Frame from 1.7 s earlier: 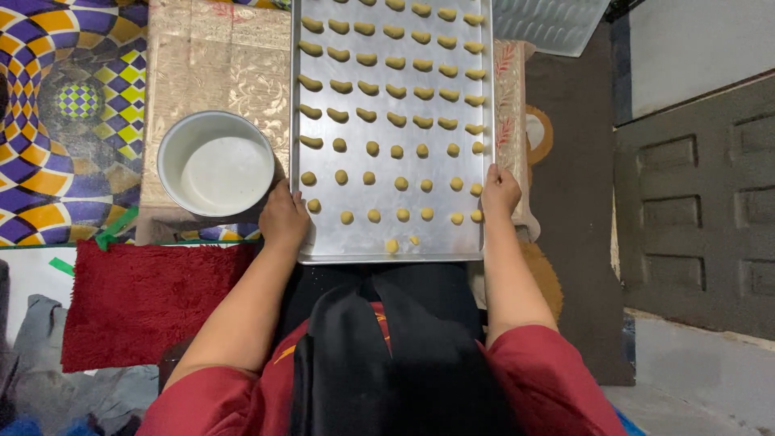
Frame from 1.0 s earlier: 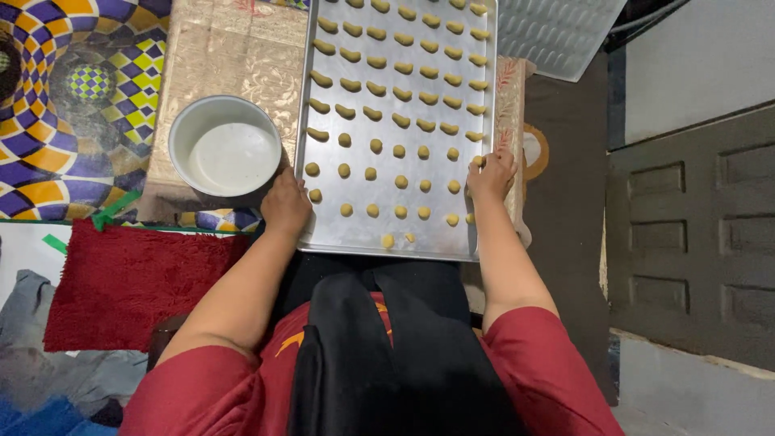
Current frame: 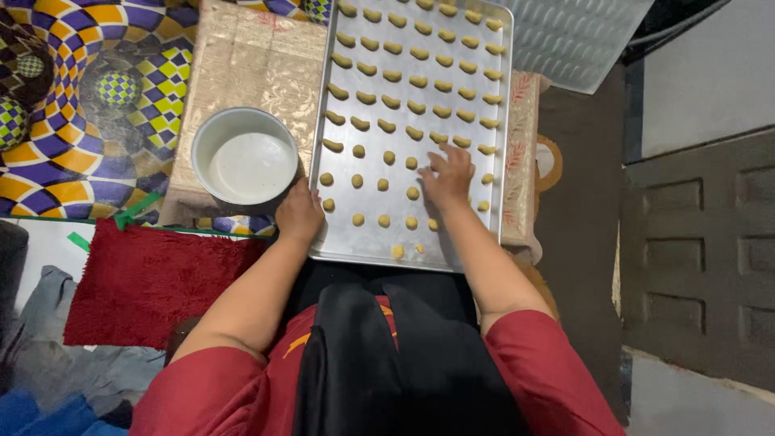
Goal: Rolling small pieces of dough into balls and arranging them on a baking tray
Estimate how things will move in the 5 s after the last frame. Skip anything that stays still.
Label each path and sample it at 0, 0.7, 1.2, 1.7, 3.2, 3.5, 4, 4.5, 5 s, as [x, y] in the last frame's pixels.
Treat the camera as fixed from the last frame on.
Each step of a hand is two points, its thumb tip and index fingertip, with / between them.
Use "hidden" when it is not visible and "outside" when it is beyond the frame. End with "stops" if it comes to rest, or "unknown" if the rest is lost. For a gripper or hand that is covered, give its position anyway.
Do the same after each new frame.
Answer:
left hand: [316, 192]/[308, 181] [317, 192]/[308, 181] [318, 194]/[310, 182] [323, 197]/[318, 184] [340, 219]/[333, 204] stops
right hand: [421, 171]/[429, 158] [390, 169]/[398, 155] [372, 192]/[378, 183] [398, 210]/[403, 200] [409, 229]/[408, 217] [407, 238]/[409, 224] [379, 239]/[375, 222] [405, 224]/[407, 213] [429, 237]/[437, 220]

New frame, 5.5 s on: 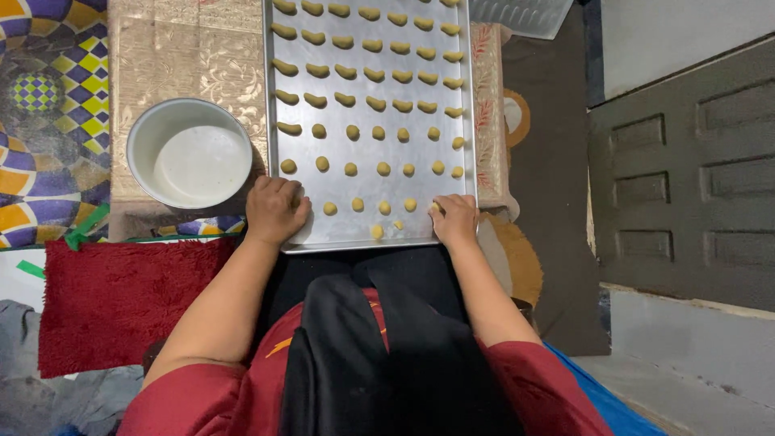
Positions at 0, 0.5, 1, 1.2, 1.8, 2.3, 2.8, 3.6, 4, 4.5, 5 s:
right hand: [430, 210]/[434, 200] [433, 172]/[438, 158] [454, 180]/[462, 165] [448, 173]/[457, 164] [455, 154]/[456, 134] [464, 177]/[462, 171] [453, 206]/[456, 201] [403, 217]/[402, 197] [381, 223]/[379, 200] [371, 211]/[372, 196] [320, 149]/[316, 126]

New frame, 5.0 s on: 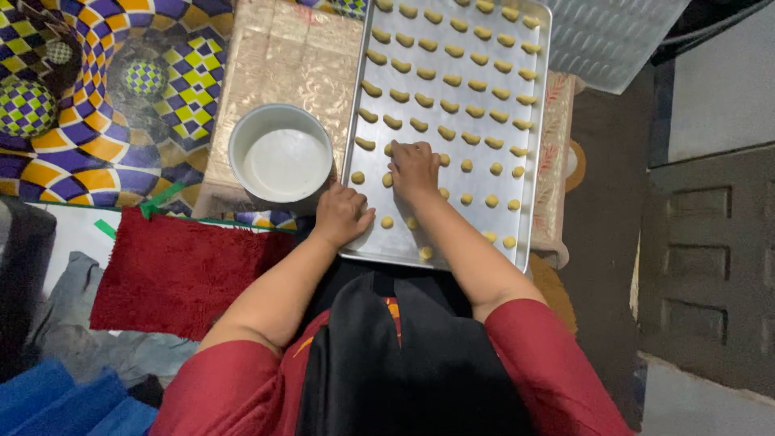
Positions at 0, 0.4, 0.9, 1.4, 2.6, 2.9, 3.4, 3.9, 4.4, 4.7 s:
small yellow dough piece: [390, 149] [395, 166] hidden hidden hidden hidden hidden hidden hidden hidden
left hand: [373, 211]/[362, 204] [379, 198]/[365, 182] [393, 196]/[432, 212] [320, 193]/[378, 185] [302, 212]/[367, 235] [333, 216]/[393, 234] [301, 205]/[381, 217] [314, 208]/[388, 233] [326, 222]/[379, 233] [326, 218]/[392, 230]
right hand: [390, 167]/[390, 145] [391, 171]/[397, 153] [383, 245]/[403, 191] [353, 251]/[371, 194] [334, 241]/[358, 201] [330, 248]/[365, 192] [303, 336]/[321, 247] [326, 275]/[372, 206] [330, 264]/[359, 213] [327, 268]/[374, 202]

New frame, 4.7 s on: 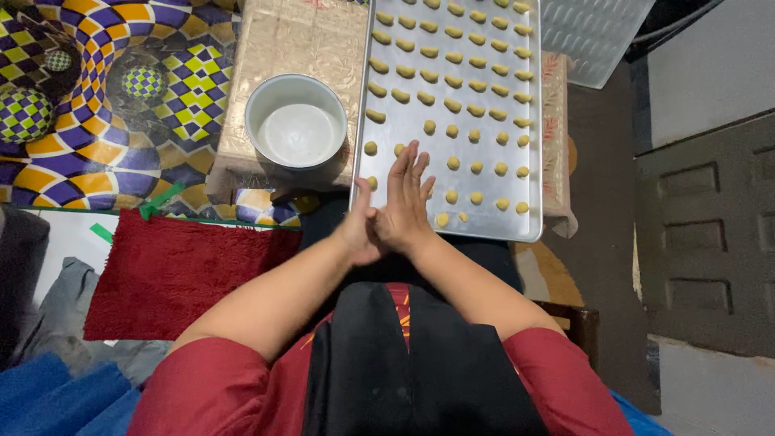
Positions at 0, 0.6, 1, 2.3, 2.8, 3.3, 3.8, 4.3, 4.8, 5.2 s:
left hand: [354, 166]/[418, 180] [340, 165]/[388, 168] [339, 161]/[401, 168] [378, 193]/[412, 194] [348, 170]/[398, 189] [331, 164]/[390, 177] [344, 165]/[416, 181] [348, 166]/[385, 183] [339, 167]/[399, 175] [338, 169]/[400, 176]
right hand: [355, 221]/[399, 153] [329, 264]/[368, 180] [355, 246]/[372, 177] [360, 229]/[392, 160] [348, 266]/[362, 187] [345, 265]/[366, 183] [366, 217]/[393, 157] [338, 261]/[356, 199] [350, 256]/[375, 173] [349, 241]/[380, 176]

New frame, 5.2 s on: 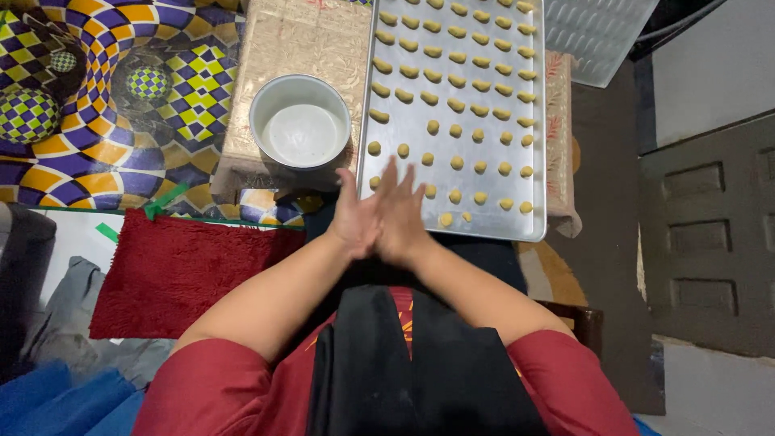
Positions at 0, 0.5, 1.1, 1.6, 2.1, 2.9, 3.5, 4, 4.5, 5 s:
small yellow dough piece: hidden hidden hidden [381, 217] [377, 214] [404, 155] [398, 119] stops
left hand: [340, 169]/[402, 176] [347, 184]/[392, 172] [343, 175]/[400, 161] [337, 172]/[406, 184] [345, 168]/[378, 169] [351, 166]/[380, 183] [364, 172]/[378, 189] [368, 173]/[383, 190] [368, 174]/[384, 190] [373, 179]/[387, 194]
right hand: [351, 241]/[382, 176] [364, 221]/[406, 157] [371, 196]/[407, 151] [392, 196]/[410, 150] [374, 221]/[372, 208] [405, 167]/[404, 156] [404, 128]/[401, 120] [377, 124]/[378, 109] [383, 133]/[384, 108] [404, 133]/[405, 119]

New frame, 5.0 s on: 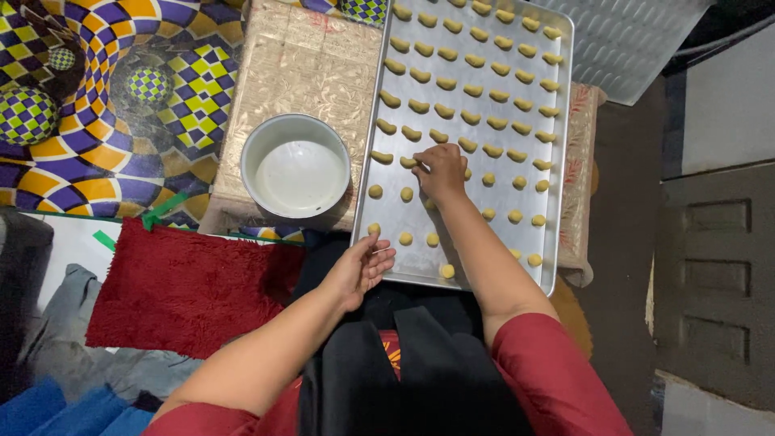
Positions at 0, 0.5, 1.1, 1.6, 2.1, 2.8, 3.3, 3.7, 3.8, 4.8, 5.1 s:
small yellow dough piece: hidden hidden [441, 167] [366, 258] hidden hidden hidden hidden hidden hidden hidden
left hand: [374, 233]/[389, 242] [376, 236]/[389, 245] [377, 233]/[390, 241] [351, 217]/[385, 233] [339, 225]/[406, 237] [337, 220]/[407, 221] [344, 224]/[403, 231] [369, 266]/[373, 244] [335, 246]/[363, 234] [362, 232]/[423, 253] [356, 230]/[424, 251]
right hand: [412, 171]/[414, 157] [410, 144]/[416, 129] [437, 177]/[441, 161] [364, 263]/[365, 247] [354, 267]/[375, 214] [346, 277]/[390, 217] [345, 296]/[369, 233] [358, 275]/[381, 226] [353, 280]/[375, 230] [348, 299]/[385, 225] [369, 280]/[402, 218]

